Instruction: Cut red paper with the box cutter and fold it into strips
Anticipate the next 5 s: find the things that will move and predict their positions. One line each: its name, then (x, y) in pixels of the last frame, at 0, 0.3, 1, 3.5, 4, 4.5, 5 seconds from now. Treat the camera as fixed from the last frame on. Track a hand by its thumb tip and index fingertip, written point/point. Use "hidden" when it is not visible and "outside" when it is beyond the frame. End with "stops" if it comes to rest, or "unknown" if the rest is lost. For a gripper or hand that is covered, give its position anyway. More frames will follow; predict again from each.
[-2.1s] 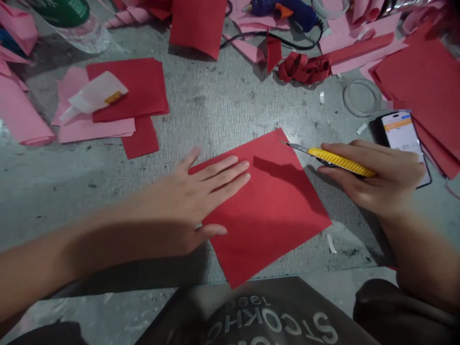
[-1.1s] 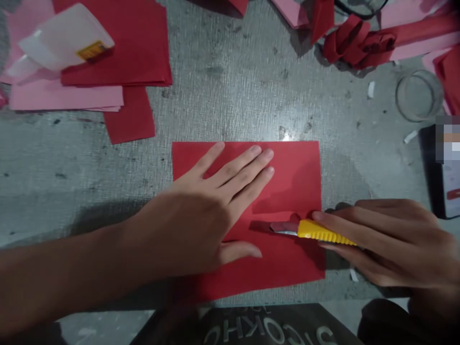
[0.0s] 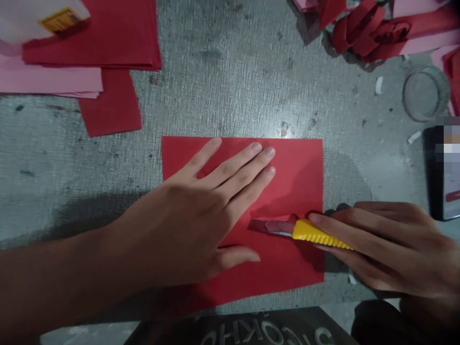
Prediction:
yellow box cutter: (310, 233) (312, 234) (323, 235) hidden hidden (374, 137) (375, 122)
left hand: (255, 248)/(279, 188) (260, 248)/(279, 179) (259, 251)/(276, 181) (259, 251)/(281, 169) (259, 254)/(279, 172) (251, 236)/(283, 171) (253, 241)/(265, 164)
right hand: (330, 231)/(314, 213) (341, 236)/(309, 219) (359, 238)/(335, 217) unknown

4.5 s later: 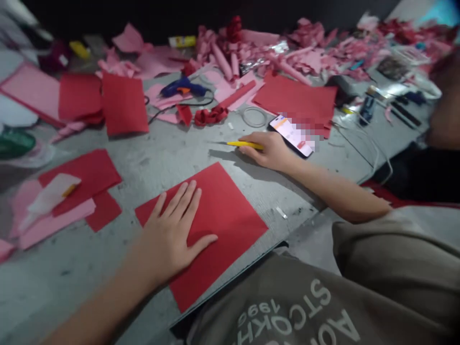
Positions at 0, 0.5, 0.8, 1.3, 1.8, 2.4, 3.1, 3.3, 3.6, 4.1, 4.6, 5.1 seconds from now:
yellow box cutter: (246, 145) (245, 137) (242, 140) (253, 139) stops
red paper sheet: (203, 225) (211, 228) (214, 222) (204, 200) (204, 202) (204, 200) (200, 198) stops
left hand: (215, 232)/(203, 187) (217, 234)/(202, 189) (217, 238)/(202, 188) (201, 194)/(177, 160) (203, 203)/(182, 167) (201, 201)/(179, 166) (211, 211)/(189, 175) (210, 210)/(187, 173) (209, 210)/(186, 174) (206, 212)/(184, 175) (204, 209)/(183, 175) (208, 209)/(184, 179)
right hand: (241, 148)/(239, 143) (248, 141)/(244, 135) (240, 150)/(232, 138) (202, 187)/(188, 162) (211, 200)/(189, 167) (212, 196)/(190, 166) (214, 210)/(188, 173) (215, 210)/(191, 174) (216, 207)/(194, 173) (216, 206)/(197, 174) (215, 203)/(195, 171) (211, 207)/(195, 176)

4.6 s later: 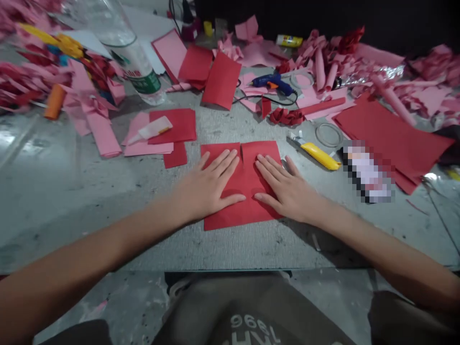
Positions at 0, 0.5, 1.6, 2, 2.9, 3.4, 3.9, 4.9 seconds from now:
left hand: (243, 194)/(239, 156) (246, 196)/(237, 160) (244, 197)/(238, 164) (242, 139)/(241, 140) (245, 137)/(242, 141) (243, 137)/(239, 143) (241, 139)/(236, 144) (244, 136)/(244, 147)
right hand: (255, 194)/(253, 158) (250, 196)/(249, 162) (253, 197)/(247, 175) (259, 193)/(251, 182) (262, 189)/(255, 181) stops

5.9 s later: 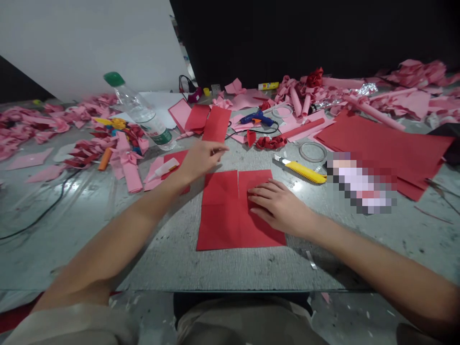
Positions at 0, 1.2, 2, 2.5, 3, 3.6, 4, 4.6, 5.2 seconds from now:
left hand: (222, 153)/(228, 152) (235, 164)/(235, 167) (233, 165)/(232, 169) (235, 165)/(236, 170) (230, 157)/(233, 156) (230, 162)/(229, 164) (235, 166)/(239, 169) (232, 168)/(241, 168) (230, 169)/(241, 168)

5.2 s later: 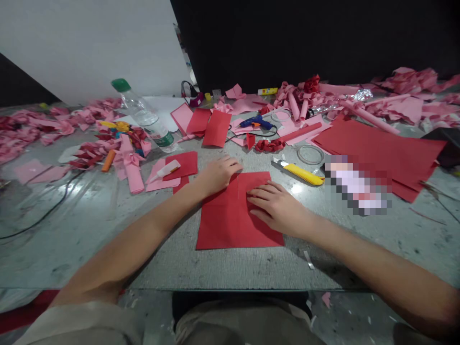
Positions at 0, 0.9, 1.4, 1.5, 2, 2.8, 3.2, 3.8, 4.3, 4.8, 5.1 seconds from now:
red paper sheet: (239, 209) (239, 210) (238, 207) (238, 207) (236, 207) (235, 206) (234, 208) (234, 207) (227, 211) (237, 214) (234, 213)
left hand: (230, 171)/(241, 170) (229, 176)/(228, 176) (242, 221)/(238, 191) (243, 225)/(237, 191) (242, 224)/(236, 191) (238, 251)/(239, 219) (239, 262)/(235, 224) (239, 265)/(234, 225) (236, 267)/(235, 231) (246, 226)/(255, 208) (245, 234)/(254, 211)
right hand: (252, 210)/(246, 203) (252, 210)/(246, 203) (249, 216)/(240, 200) (244, 225)/(238, 196) (246, 226)/(246, 195) (247, 254)/(242, 218) (247, 260)/(243, 222) (249, 260)/(245, 224) (256, 260)/(248, 230) (261, 270)/(256, 233) (266, 281)/(262, 240)

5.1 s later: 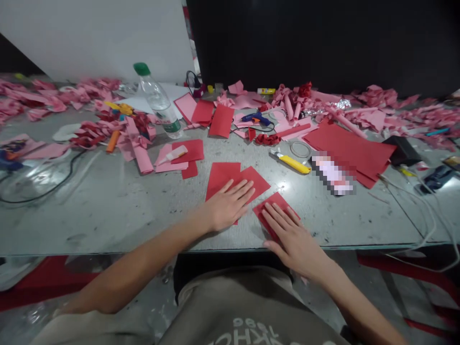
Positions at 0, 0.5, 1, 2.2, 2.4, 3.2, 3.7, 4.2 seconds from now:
red paper sheet: (239, 192) (227, 195) (236, 183) (238, 176) (237, 175) (232, 158) (236, 164) (231, 165)
left hand: (247, 208)/(254, 192) (238, 234)/(234, 202) (237, 259)/(239, 224) (227, 168)/(231, 156) (226, 166)/(224, 158) (214, 152)/(217, 148) (230, 167)/(224, 155) (214, 154)/(208, 141)
right hand: (264, 242)/(263, 209) (217, 185)/(213, 168) (227, 175)/(223, 158) (244, 184)/(245, 175) (245, 183)/(245, 167) (249, 146)/(241, 146) (240, 165)/(245, 146) (237, 163)/(236, 167)

